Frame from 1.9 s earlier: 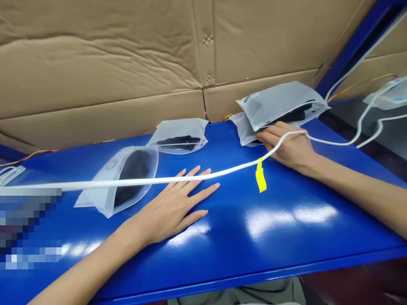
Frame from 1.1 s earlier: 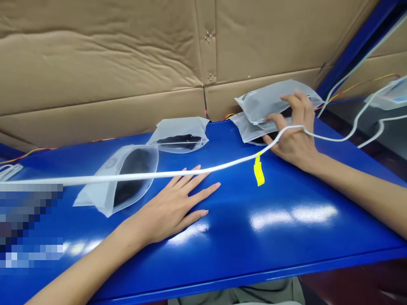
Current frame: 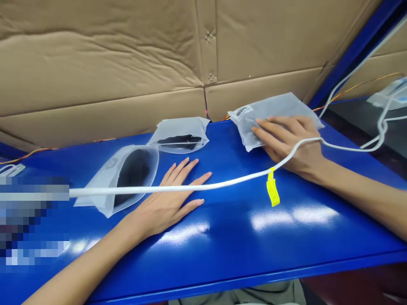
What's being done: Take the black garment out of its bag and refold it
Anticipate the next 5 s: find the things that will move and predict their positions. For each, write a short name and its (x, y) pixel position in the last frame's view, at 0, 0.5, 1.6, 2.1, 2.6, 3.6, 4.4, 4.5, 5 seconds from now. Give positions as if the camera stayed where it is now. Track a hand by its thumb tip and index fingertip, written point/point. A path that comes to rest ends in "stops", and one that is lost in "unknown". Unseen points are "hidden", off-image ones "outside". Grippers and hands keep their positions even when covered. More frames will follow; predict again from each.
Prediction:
frosted zip bag with barcode label: (275, 120) (247, 166) (231, 174) (235, 183) (234, 185) (217, 187) (143, 142) (141, 142) (137, 142)
black garment with orange logo: (296, 113) (296, 113) (296, 113) (296, 113) (284, 151) (258, 233) (247, 214) (241, 213) (233, 206)
left hand: (201, 201)/(211, 175) (201, 195)/(202, 164) (211, 214)/(218, 175) (199, 194)/(222, 175) (197, 193)/(224, 179) (184, 180)/(201, 173) (147, 162)/(132, 143) (158, 161)/(131, 133) (203, 232)/(203, 247)
right hand: (263, 139)/(252, 132) (243, 193)/(227, 187) (244, 189)/(228, 184) (246, 194)/(229, 194) unknown

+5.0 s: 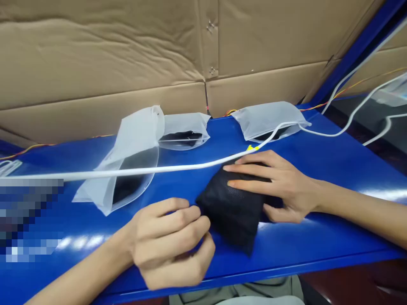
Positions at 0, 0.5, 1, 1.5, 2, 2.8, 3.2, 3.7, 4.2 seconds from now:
black garment with orange logo: (234, 203) (241, 181) (236, 175) (231, 175) (225, 174) (233, 167) (213, 163) (228, 158) (217, 161)
left hand: (204, 229)/(205, 244) (210, 222)/(206, 204) (193, 181)/(192, 171) (200, 191)/(201, 188) (211, 204)/(215, 197) (203, 197)/(203, 196) (193, 182)/(200, 159) (203, 197)/(215, 174) (184, 171)/(188, 149)
right hand: (258, 205)/(230, 187) (248, 184)/(241, 166) (257, 150)/(252, 141) (252, 161)/(256, 151) (240, 211)/(225, 178) (265, 159)/(265, 145) (273, 137)/(270, 136) (267, 152)/(265, 136) (269, 151)/(278, 131)

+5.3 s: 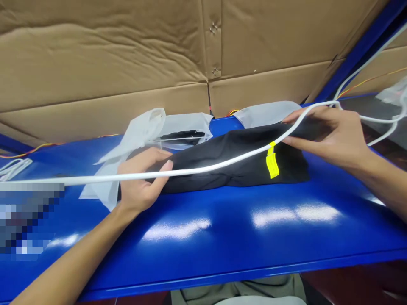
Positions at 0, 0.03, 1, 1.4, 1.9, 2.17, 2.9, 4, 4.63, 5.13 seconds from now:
black garment with orange logo: (223, 161) (223, 161) (241, 208) (240, 204) stops
frosted Rockbros zip bag: (104, 183) (104, 183) (104, 183) (104, 183) (104, 183) (104, 183) (120, 171) (133, 179) (187, 177) (210, 177)
plain black garment: (137, 177) (137, 177) (137, 177) (137, 177) (137, 177) (137, 177) hidden hidden (199, 192) (216, 193)
left hand: (170, 161)/(173, 167) (170, 163)/(173, 170) (192, 193)/(210, 173) (204, 221)/(216, 174) (203, 209)/(213, 172) (199, 191)/(203, 165) (164, 162)/(157, 157) (164, 164)/(166, 161) (202, 203)/(217, 199) (186, 201)/(216, 192)
right hand: (282, 139)/(287, 130) (282, 141)/(287, 133) (257, 191)/(242, 163) (252, 187)/(240, 163) (251, 196)/(235, 169) (252, 195)/(235, 169) (252, 194)/(234, 168) (252, 194)/(235, 170) stops

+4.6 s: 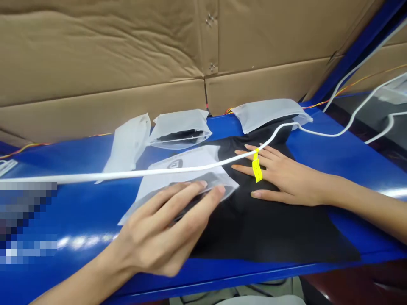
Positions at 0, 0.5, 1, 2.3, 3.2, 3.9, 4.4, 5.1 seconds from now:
frosted zip bag with barcode label: (126, 148) (126, 148) (126, 148) hidden (114, 171) stops
frosted Rockbros zip bag: (181, 180) (207, 179) (216, 177) (229, 176) (231, 182) (229, 188) (212, 181) (162, 156)
plain black garment: (194, 197) (213, 196) (215, 192) (232, 195) (243, 201) (254, 216) (269, 261) (264, 231)
left hand: (199, 206)/(214, 202) (181, 204)/(213, 194) (183, 189)/(192, 159) unknown
right hand: (251, 194)/(234, 170) (250, 195)/(234, 172) (262, 232)/(257, 232) (249, 196)/(239, 184) (261, 192)/(245, 196) (262, 211)/(243, 209) (283, 229)/(273, 250) (278, 216)/(285, 232)

